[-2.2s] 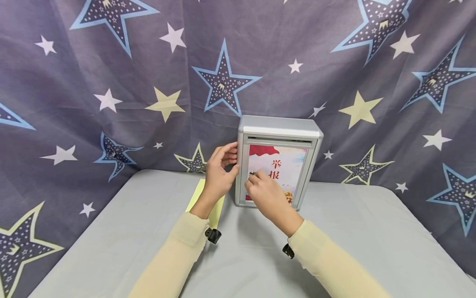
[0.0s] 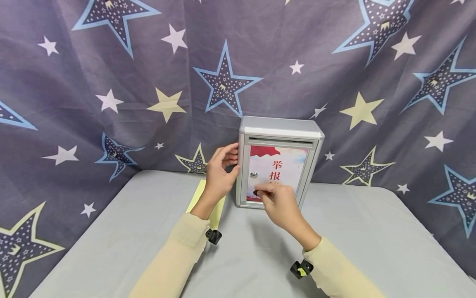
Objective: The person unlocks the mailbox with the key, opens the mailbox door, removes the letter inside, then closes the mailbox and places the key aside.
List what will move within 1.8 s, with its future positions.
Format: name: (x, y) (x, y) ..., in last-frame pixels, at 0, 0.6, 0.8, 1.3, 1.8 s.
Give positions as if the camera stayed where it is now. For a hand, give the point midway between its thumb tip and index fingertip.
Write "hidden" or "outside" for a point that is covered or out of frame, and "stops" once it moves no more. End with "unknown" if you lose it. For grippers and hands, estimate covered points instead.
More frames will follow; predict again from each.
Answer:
small key with black head: (257, 192) (262, 213) (263, 217) (267, 222) (267, 224)
right hand: (251, 190) (257, 206) (258, 210) (263, 215) (263, 211)

